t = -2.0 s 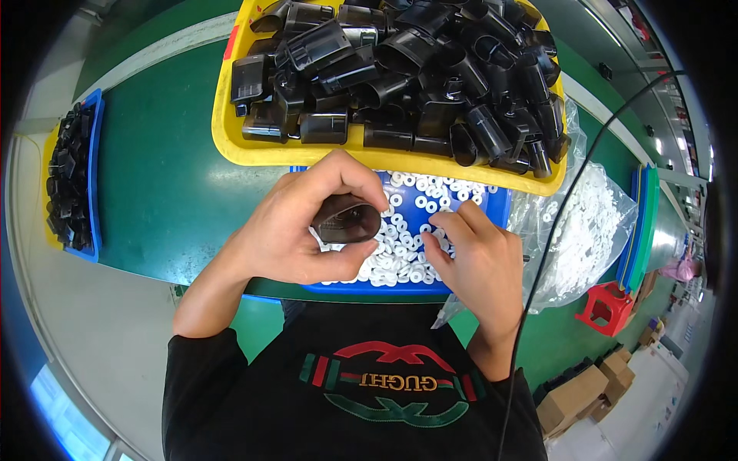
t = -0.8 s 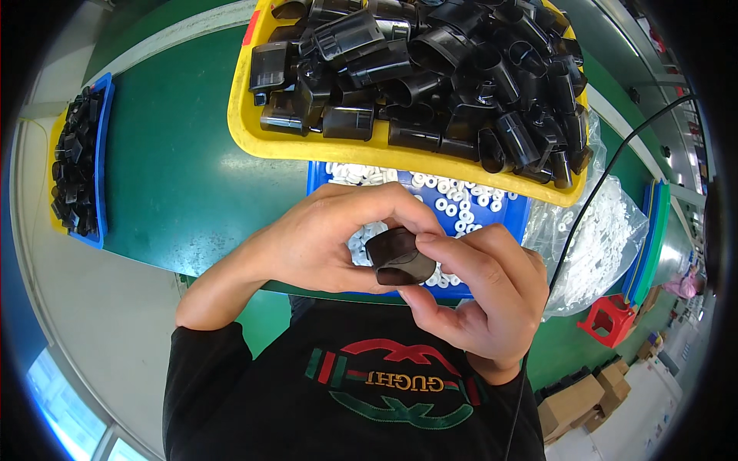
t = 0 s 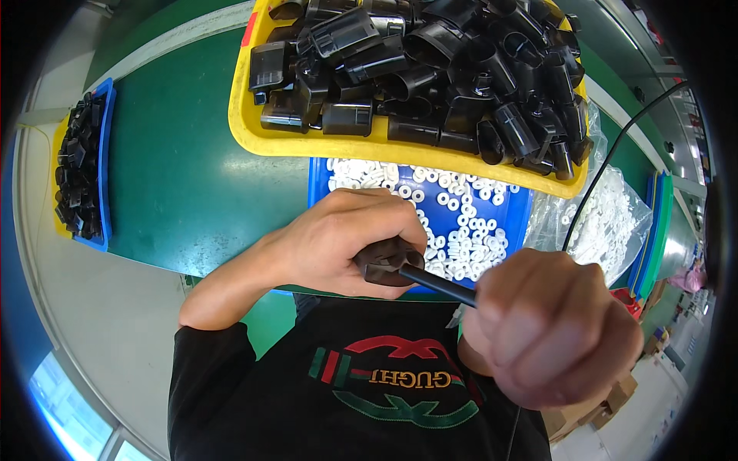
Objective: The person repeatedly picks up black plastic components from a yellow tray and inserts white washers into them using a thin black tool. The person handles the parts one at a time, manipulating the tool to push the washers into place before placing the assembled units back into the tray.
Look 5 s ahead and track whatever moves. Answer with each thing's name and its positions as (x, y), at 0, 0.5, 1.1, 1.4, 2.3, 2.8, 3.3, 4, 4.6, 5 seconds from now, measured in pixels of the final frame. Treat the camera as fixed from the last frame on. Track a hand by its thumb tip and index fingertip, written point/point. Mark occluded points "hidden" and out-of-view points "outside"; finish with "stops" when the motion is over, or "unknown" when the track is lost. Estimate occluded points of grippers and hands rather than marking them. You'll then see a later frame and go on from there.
black plastic component: (389, 262) (397, 267) (390, 268) (375, 265) (340, 97) outside hidden hidden outside outside
black plastic component: hidden hidden hidden hidden outside outside outside outside (283, 130) (394, 214)
thin black rod tool: (444, 287) (469, 308) (497, 332) (509, 343) (519, 226) (507, 223) (503, 229) (500, 205) (518, 221) (492, 250)
left hand: (404, 286)/(415, 253) (412, 291)/(416, 257) (412, 289)/(409, 258) (394, 284)/(397, 250) (274, 193)/(299, 123) outside outside outside (219, 131)/(328, 95) (379, 238)/(417, 172)
right hand: (524, 404)/(553, 390) (442, 362)/(477, 357) (422, 367)/(443, 353) (405, 327)/(440, 341) (445, 221)/(444, 204) (432, 218)/(431, 184) (428, 204)/(437, 196) (423, 196)/(435, 199) (437, 210)/(445, 217) (464, 222)/(474, 208)

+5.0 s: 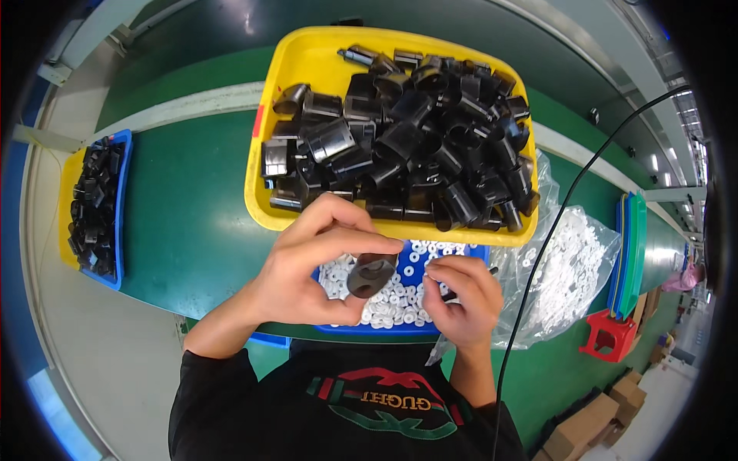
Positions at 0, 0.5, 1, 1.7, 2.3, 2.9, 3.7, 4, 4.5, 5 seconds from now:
black plastic component: (371, 273) (379, 291) (380, 297) (361, 292) (382, 297) (382, 288) (346, 271) (281, 242) outside (506, 8)
thin black rod tool: (450, 295) (435, 303) (416, 312) (385, 289) hidden hidden (456, 307) (476, 272) (461, 255) (454, 253)
white washer: (429, 277) (389, 312) (378, 281) hidden hidden hidden hidden hidden hidden hidden
left hand: (360, 291)/(383, 244) (384, 299)/(383, 252) (386, 300)/(377, 255) (384, 310)/(370, 268) (392, 321)/(376, 273) (389, 303)/(371, 266) (362, 292)/(339, 249) (285, 295)/(272, 207) (265, 35)/(246, 26) (299, 24)/(294, 4)
right hand: (428, 276)/(432, 265) (375, 317)/(389, 294) (375, 310)/(388, 269) (419, 371)/(460, 377) (369, 350)/(411, 360) (371, 353)/(412, 364) (454, 392)/(463, 388) (420, 306)/(421, 304) (406, 274)/(402, 257) (397, 274)/(394, 254)

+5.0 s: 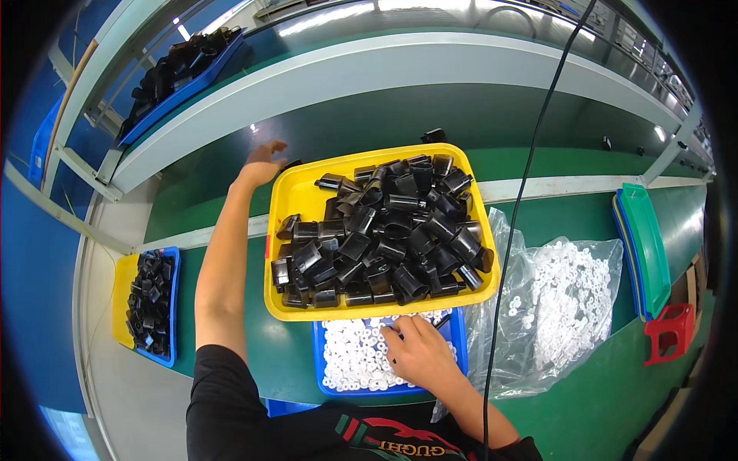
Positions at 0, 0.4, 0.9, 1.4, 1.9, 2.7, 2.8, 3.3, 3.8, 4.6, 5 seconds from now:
black plastic component: hidden hidden hidden hidden (324, 202) (357, 344) (372, 348) (381, 348) (383, 353) (379, 362) (373, 365)
thin black rod tool: (443, 322) (443, 323) (443, 322) (444, 323) (444, 326) (429, 354) (426, 359) (424, 362) (423, 361) (420, 374) (418, 384)
left hand: (292, 160)/(286, 142) (427, 207)/(440, 165) (366, 199)/(368, 176) (357, 216)/(362, 177) (333, 214)/(336, 181) (352, 361)/(352, 332) (366, 361)/(364, 338) (377, 364)/(368, 342) (375, 368)/(366, 345) (365, 392)/(379, 321) (367, 392)/(383, 326)
right hand: (396, 347)/(389, 331) (395, 349)/(389, 332) (391, 353)/(393, 338) (398, 349)/(393, 335) (400, 348)/(391, 333) (397, 358)/(387, 355) (397, 347)/(394, 344) (386, 360)/(387, 350) (382, 372)/(390, 341) (381, 379)/(384, 348) (378, 379)/(379, 352)

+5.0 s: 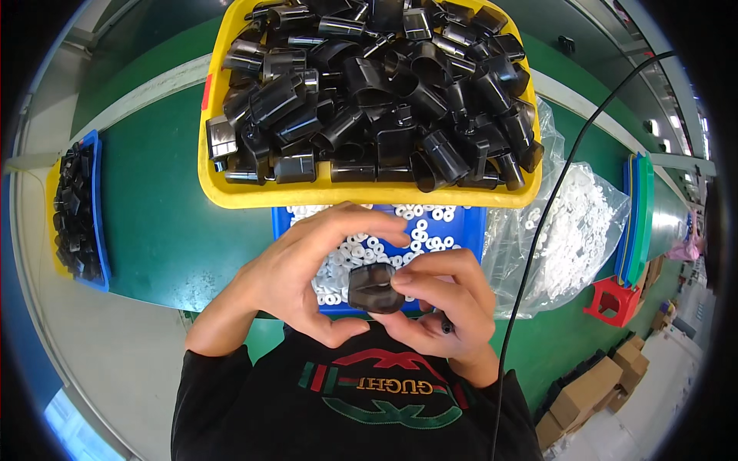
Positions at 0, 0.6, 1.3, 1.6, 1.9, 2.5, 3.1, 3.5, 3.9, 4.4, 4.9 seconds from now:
black plastic component: (376, 288) (369, 275) (369, 275) (365, 278) (354, 282) (272, 282) (274, 289) (163, 221) (339, 278) (387, 296) (382, 308)
thin black rod tool: (445, 324) (457, 267) hidden hidden hidden (461, 265) (486, 248) (474, 242) (464, 261) (430, 317) hidden
white washer: hidden hidden hidden hidden hidden hidden (276, 270) (177, 205) (326, 257) hidden hidden
left hand: (360, 322)/(396, 226) (374, 294)/(394, 259) (382, 292)/(389, 251) (383, 295)/(387, 253) (384, 290)/(381, 253) (296, 283)/(287, 257) (299, 300)/(294, 263) (135, 284)/(182, 185) (328, 345)/(345, 244) (389, 311)/(393, 275) (396, 321)/(400, 283)
right hand: (377, 305)/(393, 273) (497, 345)/(497, 339) (400, 306)/(420, 336) (395, 305)/(423, 337) (376, 324)/(415, 329) (454, 325)/(461, 324) (405, 243)/(402, 227) (394, 233)/(390, 211) (471, 278)/(473, 256) (493, 407)/(519, 414) (427, 396)/(477, 390)

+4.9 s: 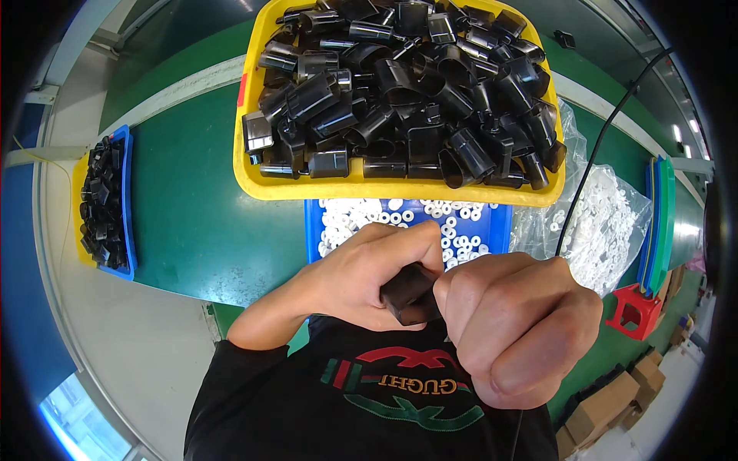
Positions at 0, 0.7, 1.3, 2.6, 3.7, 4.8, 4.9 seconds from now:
black plastic component: (409, 295) (399, 293) (231, 66) outside stops
black plastic component: hidden hidden hidden (318, 31) (384, 225) (388, 264) (388, 265)
thin black rod tool: hidden hidden (510, 227) (476, 224) (477, 295) (468, 321) (468, 322)
left hand: (422, 316)/(427, 276) (423, 303)/(416, 270) (237, 76)/(241, 81) (311, 40)/(328, 14) (388, 237)/(404, 185) (375, 302)/(363, 239) (374, 303)/(363, 239)
right hand: (450, 376)/(499, 376) (437, 368)/(463, 363) (440, 273)/(439, 275) (405, 232)/(406, 222) (407, 274)/(425, 253) (384, 300)/(415, 250) (385, 299)/(415, 250)

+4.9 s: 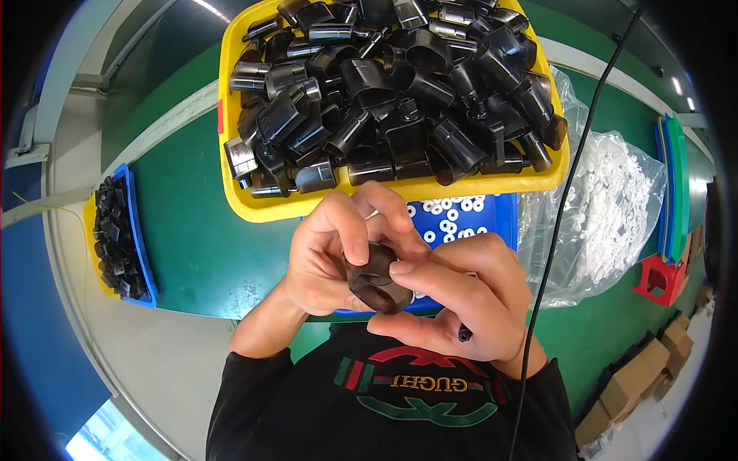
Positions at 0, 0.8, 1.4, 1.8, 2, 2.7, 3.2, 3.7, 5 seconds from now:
black plastic component: (378, 280) (397, 279) (390, 276) (392, 262) (390, 266) (378, 270) (337, 264) (143, 91) outside
black plastic component: (240, 157) (240, 157) (240, 157) (240, 157) (240, 157) (240, 157) (240, 157) (240, 157) (226, 164)
thin black rod tool: (465, 333) (478, 333) (456, 303) (455, 308) (455, 310) (454, 318) (492, 259) (507, 230) (500, 225)
left hand: (370, 318)/(349, 257) (381, 295)/(398, 223) (421, 280)/(417, 266) (419, 271)/(410, 246) (419, 278)/(408, 251) (404, 280)/(398, 246) (380, 263)/(362, 256) (156, 93)/(159, 73) (244, 164)/(228, 157)
right hand: (381, 313)/(399, 266) (413, 307)/(410, 276) (550, 404)/(585, 377) (402, 325)/(439, 328) (388, 328)/(433, 329) (373, 338)/(414, 334) (465, 252)/(460, 243) (418, 228)/(419, 212) (410, 224)/(423, 228)

